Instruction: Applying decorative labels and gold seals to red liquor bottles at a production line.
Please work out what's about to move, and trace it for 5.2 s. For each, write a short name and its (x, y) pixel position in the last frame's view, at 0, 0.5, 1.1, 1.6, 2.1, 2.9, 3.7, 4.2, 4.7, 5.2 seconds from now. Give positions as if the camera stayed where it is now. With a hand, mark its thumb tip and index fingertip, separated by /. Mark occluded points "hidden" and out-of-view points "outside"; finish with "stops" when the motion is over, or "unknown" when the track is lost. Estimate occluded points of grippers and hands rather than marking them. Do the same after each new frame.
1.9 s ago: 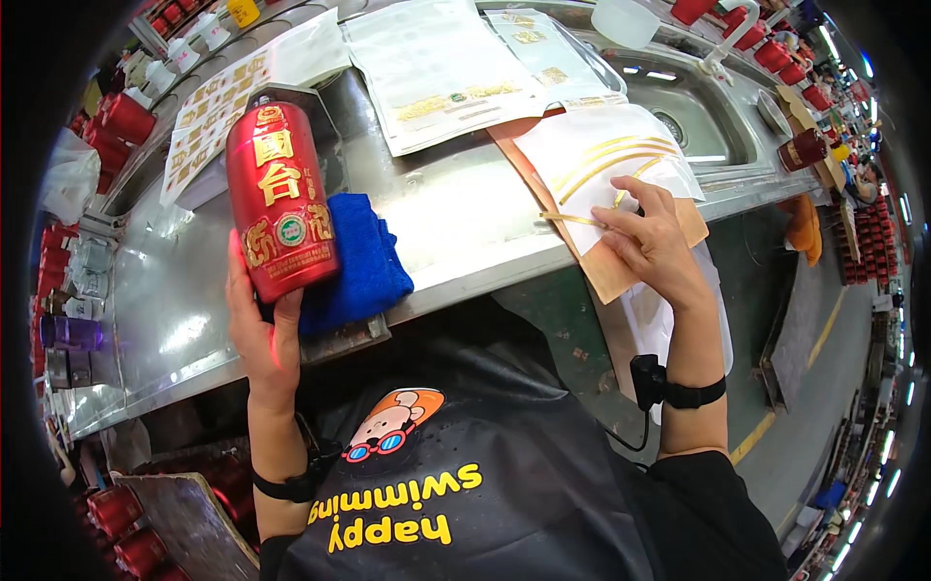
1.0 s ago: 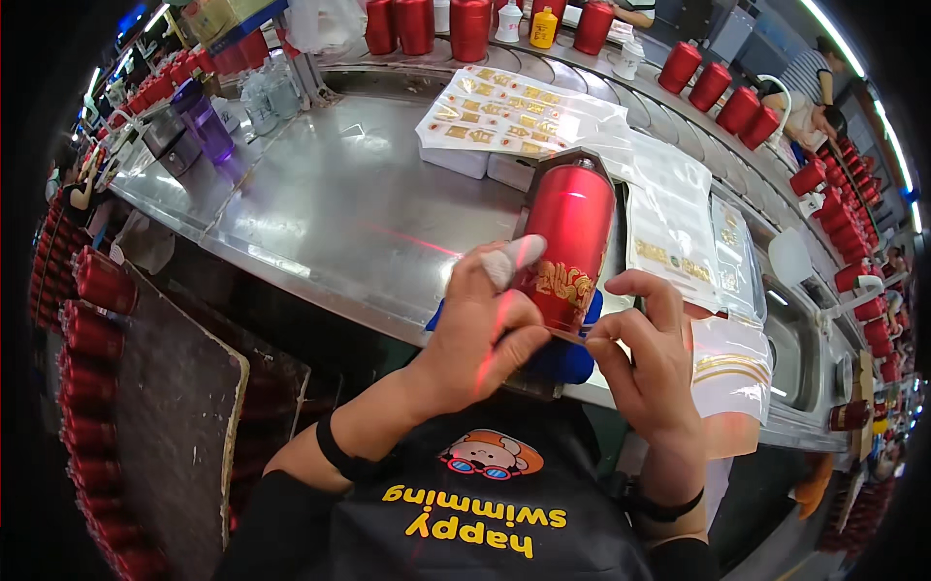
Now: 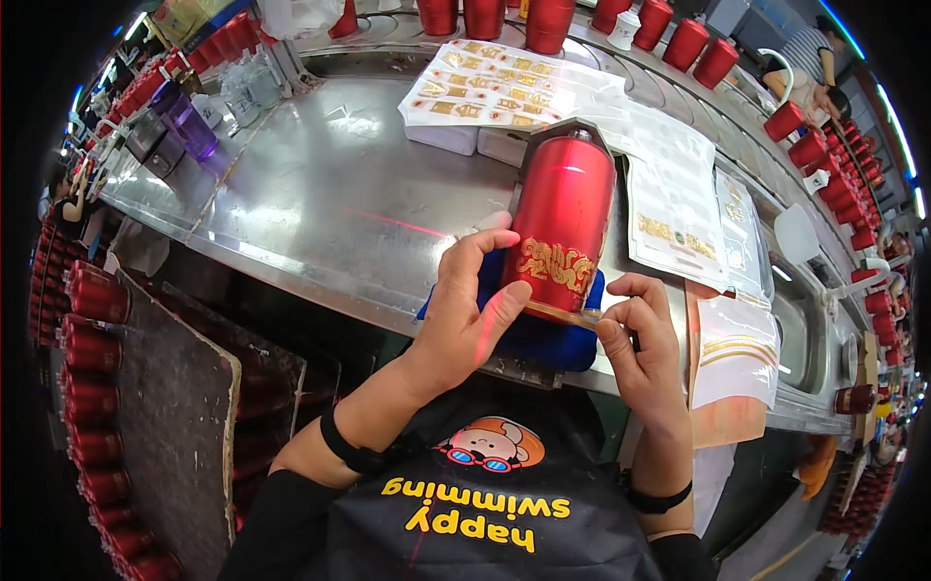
thin gold strip decal: (560, 314) (562, 316) (571, 322) (561, 316) (562, 318) (583, 324) (560, 317) (558, 315) (559, 318) (551, 316)
left hand: (529, 291)/(509, 237) (535, 297)/(509, 237) (519, 347)/(540, 351) (508, 339)/(524, 342) (506, 340)/(524, 339) (520, 334)/(544, 350) (499, 337)/(519, 339) (501, 334)/(521, 334) (503, 338)/(524, 339) (499, 330)/(516, 336)
right hand: (600, 324)/(607, 327) (599, 323)/(607, 328) (584, 341)/(601, 335) (592, 336)/(606, 335) (597, 338)/(609, 340) (603, 335)/(614, 343) (594, 329)/(609, 338) (589, 325)/(603, 332) stops

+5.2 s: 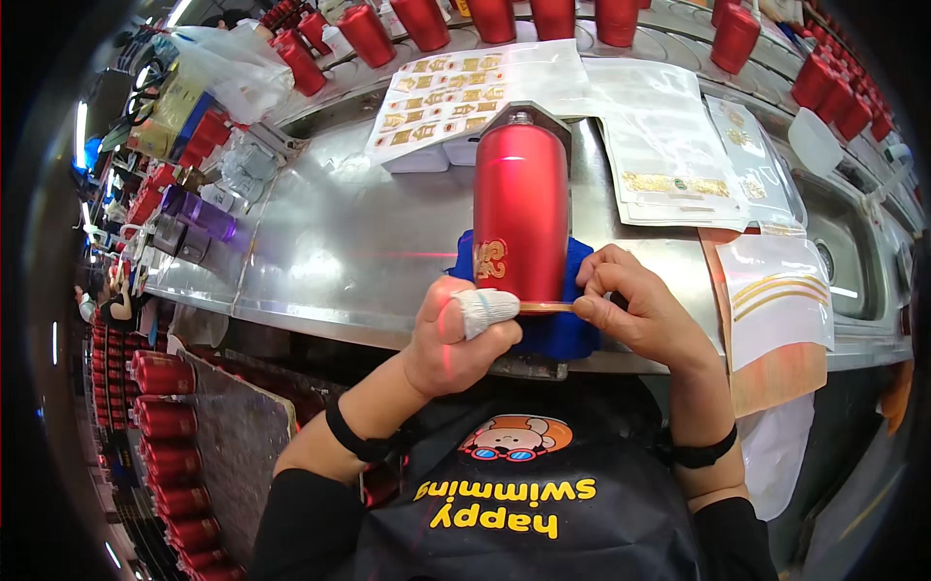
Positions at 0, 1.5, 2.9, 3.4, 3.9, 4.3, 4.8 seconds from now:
thin gold strip decal: (543, 306) (562, 306) (526, 308) (525, 307) (524, 306) (528, 306) (542, 306)
left hand: (498, 331)/(509, 335) (522, 329)/(541, 334) (513, 311)/(503, 236) (502, 327)/(489, 278) (499, 322)/(486, 276) (499, 328)/(488, 282) (502, 334)/(508, 294)
right hand: (577, 309)/(599, 309) (575, 305)/(594, 303) (564, 329)/(581, 310) (563, 323)/(577, 301) (562, 324)/(578, 301) (570, 318)/(583, 311) (578, 310)/(590, 308)

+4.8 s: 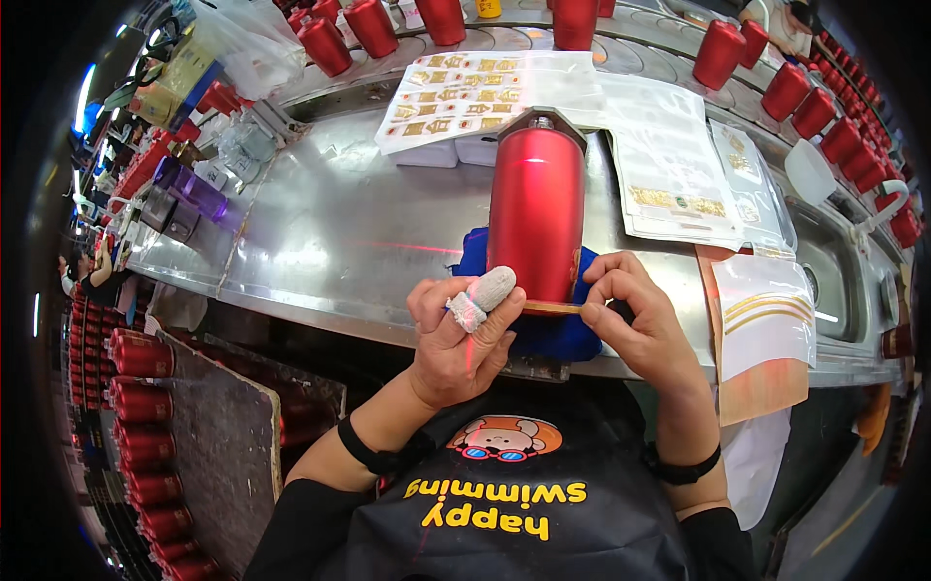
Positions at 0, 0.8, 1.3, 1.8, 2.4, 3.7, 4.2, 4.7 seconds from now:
thin gold strip decal: (550, 308) (526, 306) (546, 310) (549, 311) hidden (528, 305) (517, 306) (523, 320)
dark green squeegee: (620, 309) (614, 311) (631, 308) (645, 298) (617, 310) (584, 302) (576, 308) hidden
left hand: (506, 333)/(517, 294) (515, 309)/(486, 235) (540, 302)/(481, 216) (541, 300)/(482, 213) (532, 342)/(564, 338) (530, 304)/(502, 218) (527, 308)/(499, 223) (511, 314)/(478, 242)
right hand: (586, 314)/(596, 314) (583, 315)/(589, 310) (603, 308)/(595, 279) (648, 281)/(646, 239) (623, 288)/(619, 264) (582, 287)/(589, 276) (578, 293)/(580, 272) (771, 237)/(756, 223)

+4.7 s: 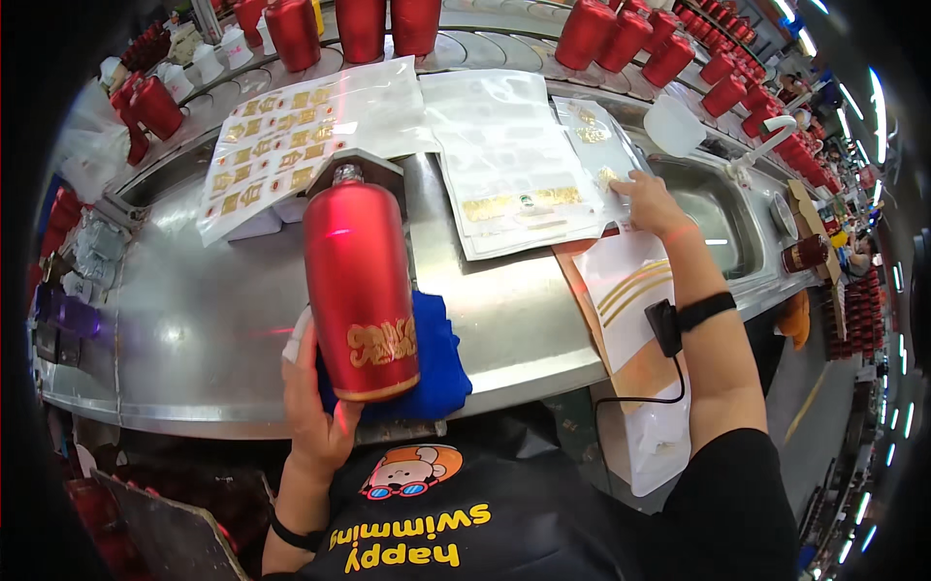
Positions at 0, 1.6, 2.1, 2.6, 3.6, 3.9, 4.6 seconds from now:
square gold seal decal: (611, 183) (373, 273) (381, 264) (376, 274) (371, 268) (373, 272) (367, 266)
left hand: (364, 393)/(309, 323) (394, 384)/(311, 301) (365, 270)/(306, 219) (354, 257)/(307, 214) (357, 275)/(303, 219) (326, 274)/(309, 222) (341, 243)/(315, 205)
right hand: (633, 199)/(614, 188) (383, 260)/(395, 249) (385, 249)/(408, 233) (374, 251)/(405, 237) (373, 266)/(406, 236) (383, 253)/(408, 238) (378, 259)/(406, 232)

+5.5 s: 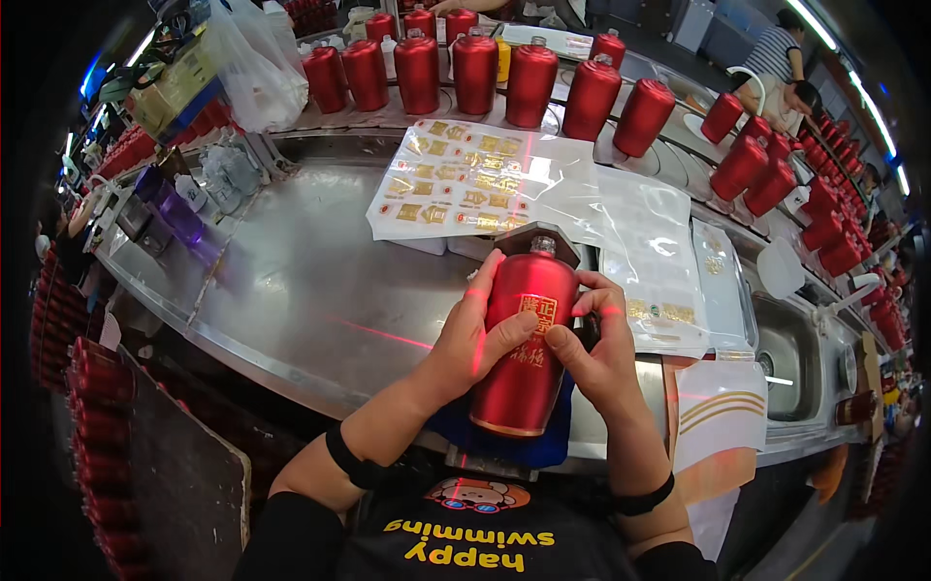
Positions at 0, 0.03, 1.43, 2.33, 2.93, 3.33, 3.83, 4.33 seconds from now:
thin gold strip decal: (506, 428) (506, 429) (516, 431) (503, 427) (508, 420) (510, 415) (510, 425) (518, 410)
dark green squeegee: (588, 331) (588, 332) (573, 308) (560, 327) (586, 332) (588, 324) (582, 282) (543, 248)
square gold seal decal: (534, 324) (534, 325) (534, 326) (527, 315) (534, 319) (537, 307) (536, 321) (538, 303)
left hand: (529, 320)/(500, 257) (528, 321)/(500, 258) (532, 380)/(478, 288) (500, 337)/(506, 263) (533, 449)/(561, 438) (461, 433)/(467, 401) (480, 427)/(475, 375) (540, 232)/(563, 244)
right hand: (544, 335)/(578, 312) (544, 336)/(579, 313) (568, 307)/(574, 284) (551, 310)/(556, 296) (578, 312)/(582, 306) (577, 306)/(582, 299) (550, 318)/(555, 303) (539, 278)/(541, 260)

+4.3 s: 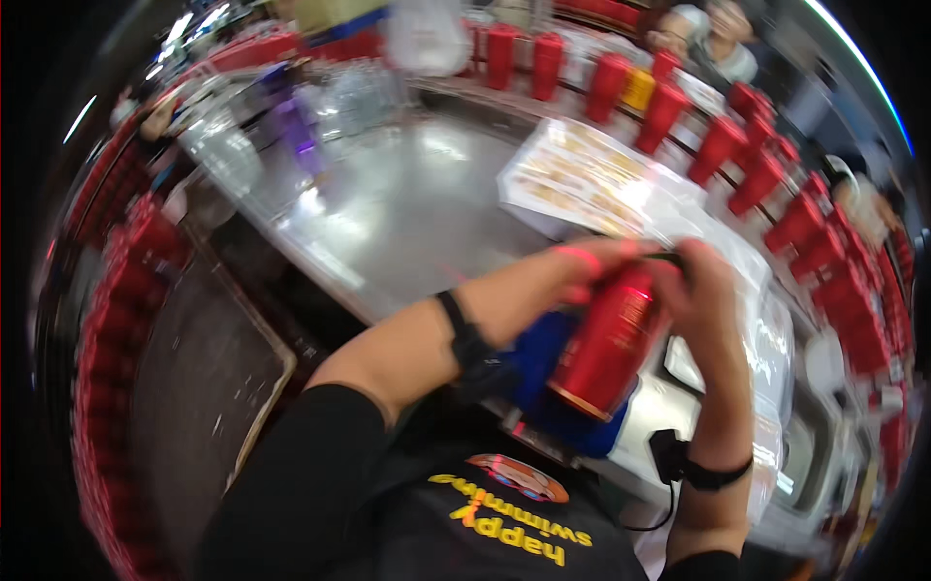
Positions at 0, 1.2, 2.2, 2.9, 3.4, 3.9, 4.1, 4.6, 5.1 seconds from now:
red liquor bottle with gold lettering: (608, 337) (152, 486) hidden hidden hidden hidden hidden hidden hidden
thin gold strip decal: (579, 402) (195, 491) hidden hidden hidden hidden hidden hidden hidden
dark green squeegee: (662, 261) (501, 222) (506, 299) (506, 299) hidden hidden hidden hidden hidden
blue cloth: (545, 381) (545, 381) (545, 381) (590, 397) (571, 375) (613, 418) stops
left hand: (654, 251)/(667, 269) (108, 481)/(107, 474) (191, 441)/(155, 418) (597, 395)/(609, 371) (582, 346)/(594, 332) (560, 509)/(562, 505) (573, 433)/(567, 424) (455, 249)/(456, 234) (475, 288)/(462, 257)
right hand: (652, 285)/(657, 271) (528, 154)/(519, 135) (551, 255)/(558, 231) (628, 440)/(651, 423) (606, 466)/(628, 463) (594, 502)/(593, 496) (594, 510)/(593, 504) (600, 529)/(596, 526) (593, 512)/(595, 507)

